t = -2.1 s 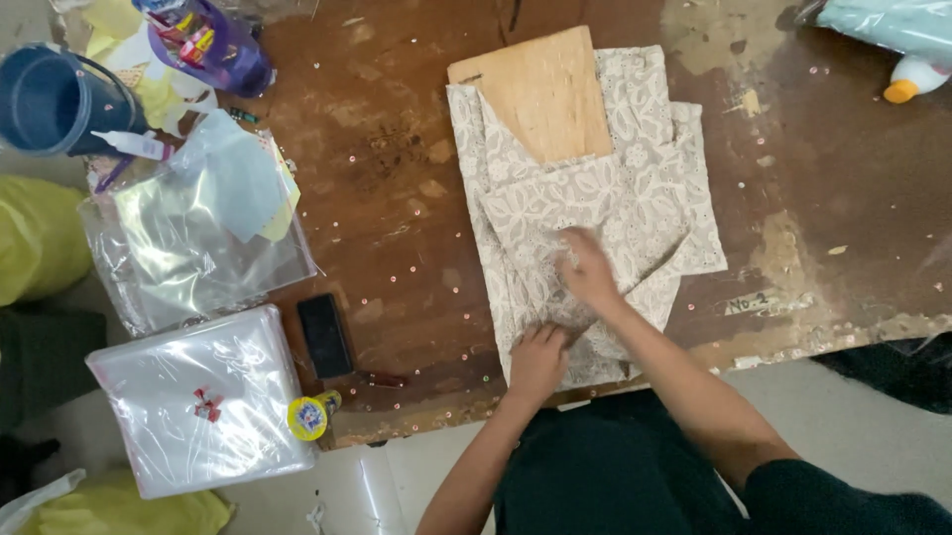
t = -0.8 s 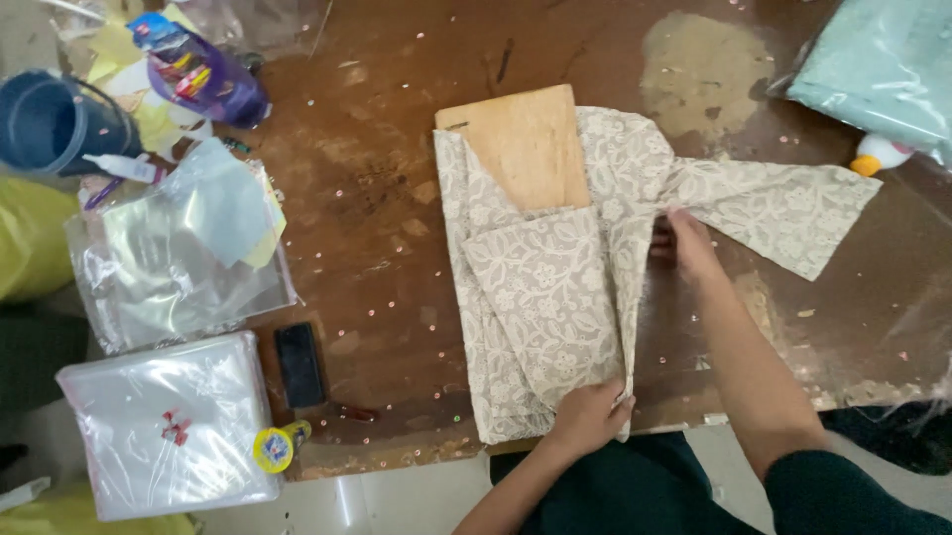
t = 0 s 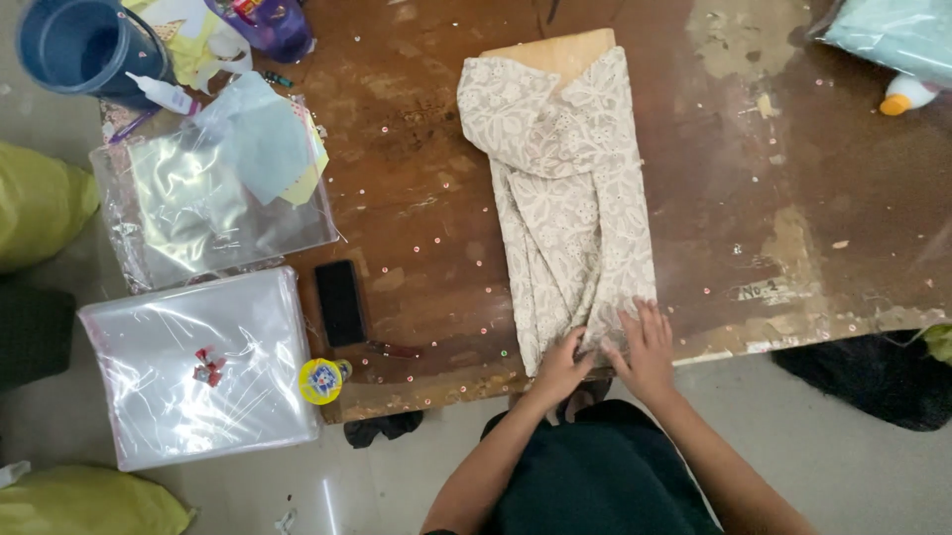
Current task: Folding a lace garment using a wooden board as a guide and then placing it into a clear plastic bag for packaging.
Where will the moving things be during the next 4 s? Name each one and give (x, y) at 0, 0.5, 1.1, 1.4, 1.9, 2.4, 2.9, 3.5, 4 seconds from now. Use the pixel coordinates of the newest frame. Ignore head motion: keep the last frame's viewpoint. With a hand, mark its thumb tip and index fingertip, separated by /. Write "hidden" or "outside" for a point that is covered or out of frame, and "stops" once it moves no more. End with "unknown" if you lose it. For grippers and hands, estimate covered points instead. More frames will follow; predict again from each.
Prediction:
beige lace garment: (568, 208) (579, 238) (573, 232) (570, 219) (567, 214) (575, 208) (574, 202) (572, 222) (574, 228)
left hand: (597, 354)/(587, 330) (616, 383)/(597, 354) (591, 358)/(578, 342) (554, 185)/(536, 165) (471, 196)/(462, 205) (583, 156)/(560, 135) (669, 175)/(656, 152) (597, 168)/(565, 143) (501, 308)/(517, 284)
right hand: (601, 346)/(612, 311) (628, 398)/(624, 362) (591, 326)/(596, 293) (580, 318)/(580, 287) (580, 311)/(580, 280) (580, 312)/(581, 282) (583, 312)/(584, 281) (586, 321)/(586, 288) (672, 290)/(669, 259)

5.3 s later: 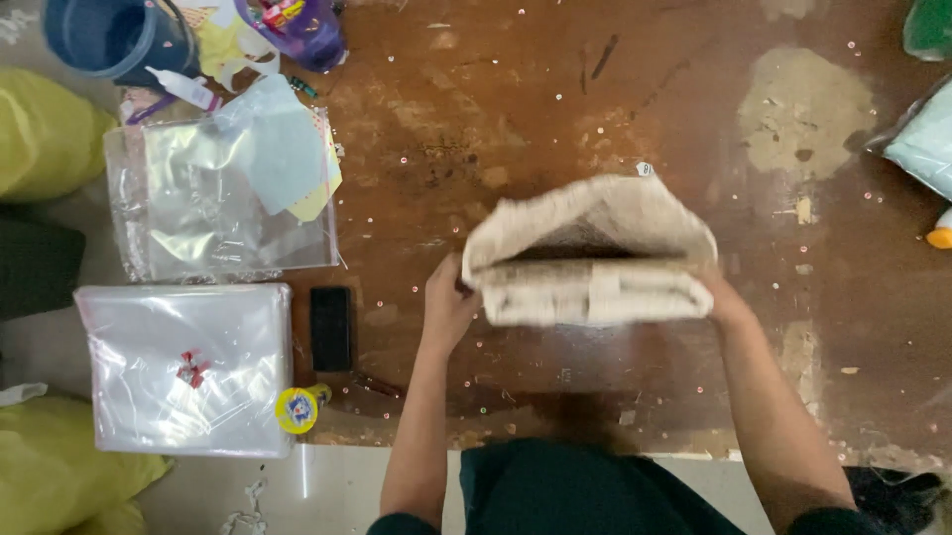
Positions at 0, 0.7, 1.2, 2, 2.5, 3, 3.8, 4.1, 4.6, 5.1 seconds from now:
beige lace garment: (591, 260) (570, 321) (568, 326) (572, 293) (573, 323) (563, 340) (583, 327) (570, 320) (571, 314) (585, 326)
wooden folding board: (592, 267) (580, 413) (579, 421) (606, 378) (788, 368) (797, 318) stops
clear plastic bag: hidden hidden hidden hidden hidden hidden hidden (213, 207) (214, 185) (405, 265)
left hand: (484, 286)/(474, 271) (515, 390)/(511, 377) (510, 376)/(496, 349) (606, 261)/(616, 234) (617, 313)/(621, 279) (526, 391)/(496, 376) (589, 393)/(574, 350) (423, 277)/(421, 269) (309, 228)/(309, 226) (485, 326)/(481, 322)
right hand: (651, 261)/(645, 240) (648, 369)/(662, 354) (637, 371)/(652, 334) (612, 386)/(605, 386) (846, 438)/(850, 450) (594, 303)/(608, 299) (552, 353)/(590, 321) (545, 326)/(577, 316) (549, 319)/(575, 307) (571, 330)/(599, 322)

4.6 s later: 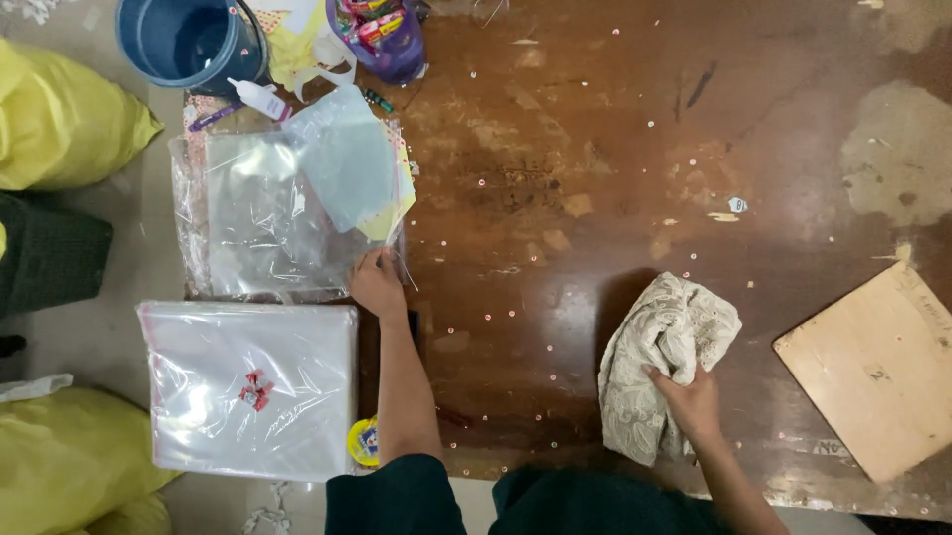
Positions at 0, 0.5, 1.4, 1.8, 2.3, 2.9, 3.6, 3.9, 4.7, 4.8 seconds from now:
beige lace garment: (663, 361) (675, 368) (764, 442) (720, 463) (681, 391) (681, 404) (670, 386) (672, 377) stops
clear plastic bag: (305, 215) (513, 312) (637, 392) (719, 447) (714, 438) (712, 424) (696, 408) (694, 387) (695, 383) (689, 390)
left hand: (385, 254)/(385, 252) (571, 368)/(566, 363) (681, 405)/(694, 387) (697, 461)/(713, 459) (762, 526)/(780, 517) (633, 420)/(597, 385) (685, 384)/(666, 342) (680, 375)/(667, 340) (670, 463)/(643, 429) (700, 467)/(683, 438)
right hand: (648, 370)/(670, 355) (673, 384)/(696, 372) (788, 504)/(797, 468) (735, 507)/(736, 471) (698, 453)/(717, 450) (694, 442)/(712, 411) (711, 395)/(752, 362) (662, 402)/(673, 362) (733, 437)/(763, 409) (734, 437)/(742, 413)

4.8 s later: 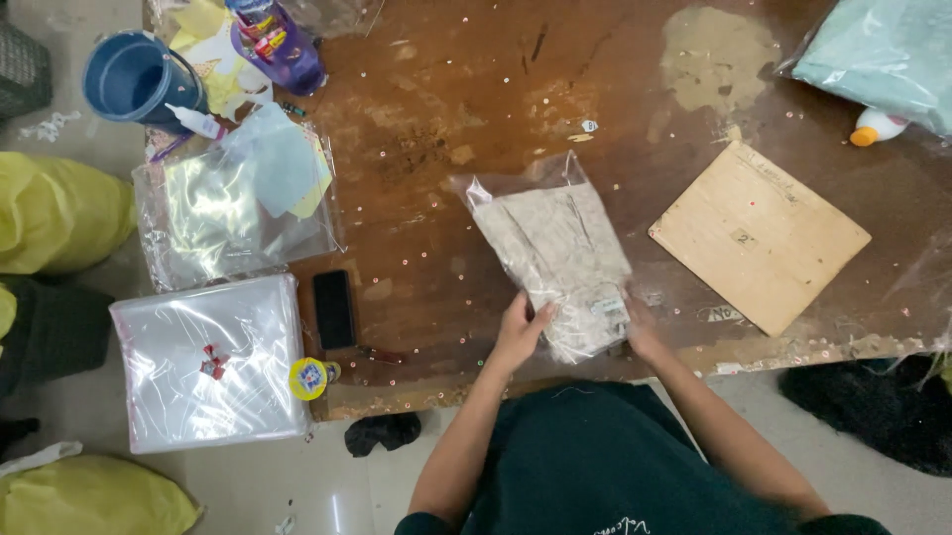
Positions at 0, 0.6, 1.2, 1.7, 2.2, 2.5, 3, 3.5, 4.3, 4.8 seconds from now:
beige lace garment: (559, 265) (564, 248) (561, 272) (555, 220) (554, 235) (555, 232) (544, 233) (547, 235) (546, 265) (546, 240)
clear plastic bag: (553, 256) (558, 235) (557, 257) (558, 235) (558, 252) (560, 249) (544, 247) (547, 254) (546, 263) (546, 240)
left hand: (557, 301)/(551, 291) (540, 332)/(504, 287) (512, 346)/(500, 307) (496, 329)/(485, 298) (509, 340)/(513, 335) (506, 341)/(510, 336) (467, 308)/(477, 320) (457, 342)/(488, 322) (483, 317)/(480, 320) (551, 322)/(556, 314)
right hand: (615, 299)/(626, 284) (647, 312)/(656, 300) (638, 332)/(638, 334) (636, 317)/(641, 318) (525, 351)/(516, 347) (517, 351)/(516, 343) (683, 312)/(675, 319) (637, 335)/(629, 310) (626, 305)/(626, 308) (579, 330)/(588, 308)

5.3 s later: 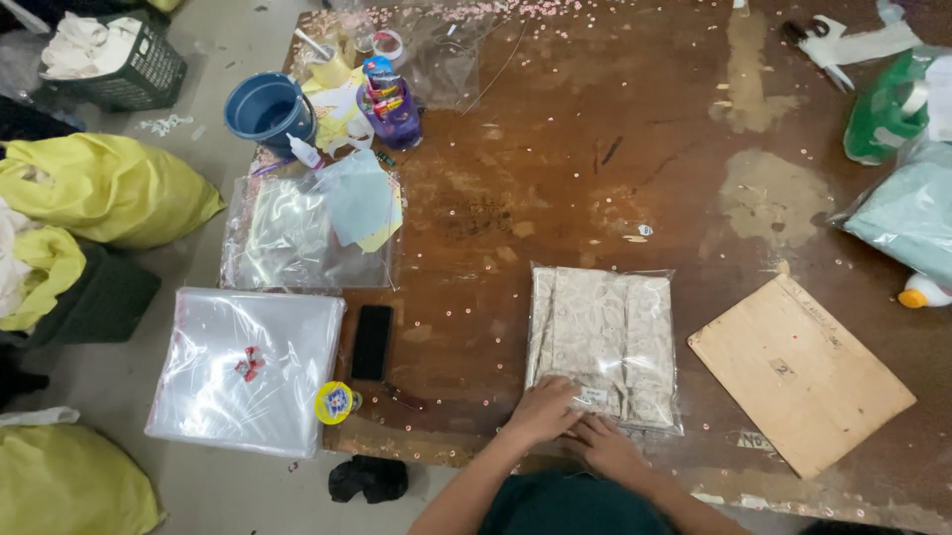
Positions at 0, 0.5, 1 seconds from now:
beige lace garment: (602, 345) (652, 100) hidden
clear plastic bag: (602, 348) (652, 99) hidden
left hand: (582, 412)/(584, 390) (561, 392)/(561, 372) (568, 424)/(568, 401)
right hand: (573, 453)/(560, 439) (592, 197)/(591, 184) (591, 401)/(584, 367)

